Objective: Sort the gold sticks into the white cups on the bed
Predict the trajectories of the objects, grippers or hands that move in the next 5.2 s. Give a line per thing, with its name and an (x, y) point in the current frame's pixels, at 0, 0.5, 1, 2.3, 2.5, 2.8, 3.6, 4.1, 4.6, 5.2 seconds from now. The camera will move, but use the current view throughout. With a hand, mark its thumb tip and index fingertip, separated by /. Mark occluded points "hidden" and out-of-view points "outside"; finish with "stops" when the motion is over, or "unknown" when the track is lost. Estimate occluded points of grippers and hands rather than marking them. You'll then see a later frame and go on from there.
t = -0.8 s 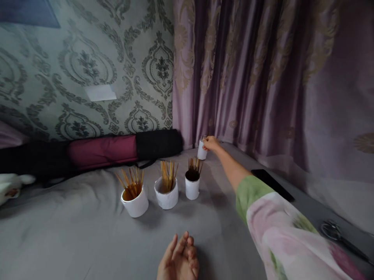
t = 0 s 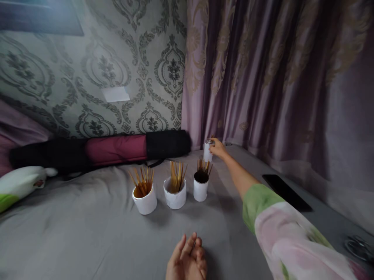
dark-lined white cup with gold sticks: (200, 187) (200, 187) (200, 187) (200, 187) (199, 187) (199, 187) (212, 174) (215, 166) (214, 160) (212, 159)
left hand: (189, 236)/(196, 235) (187, 236)/(194, 235) (187, 237)/(192, 235) (186, 241)/(191, 238) (186, 241)/(191, 238) (185, 241)/(190, 238) (184, 240)/(188, 237) stops
right hand: (209, 147)/(210, 140) (219, 155)/(218, 151) unknown

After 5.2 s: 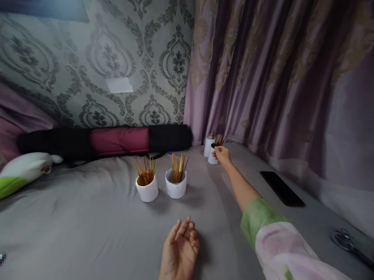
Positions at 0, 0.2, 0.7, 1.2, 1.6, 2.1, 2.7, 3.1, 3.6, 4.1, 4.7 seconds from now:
wide white cup with thick gold sticks: (176, 184) (176, 184) (176, 184) (176, 184) (176, 184) (176, 184) (176, 184) (176, 184) (175, 184) (184, 180) (215, 172)
left hand: (184, 222)/(189, 221) (183, 222)/(189, 220) (183, 220)/(187, 218) (184, 220)/(184, 217) (183, 223)/(184, 219) (179, 224)/(178, 219) (173, 220)/(173, 216) stops
right hand: (214, 148)/(214, 149) (214, 147)/(213, 148) (214, 147)/(214, 147) (217, 155)/(215, 154) (209, 164)/(207, 165) (202, 172)/(200, 172) (192, 172)/(191, 172) (182, 177)/(180, 176) (179, 179)/(180, 182) (189, 176)/(189, 179) (220, 168)/(220, 171)

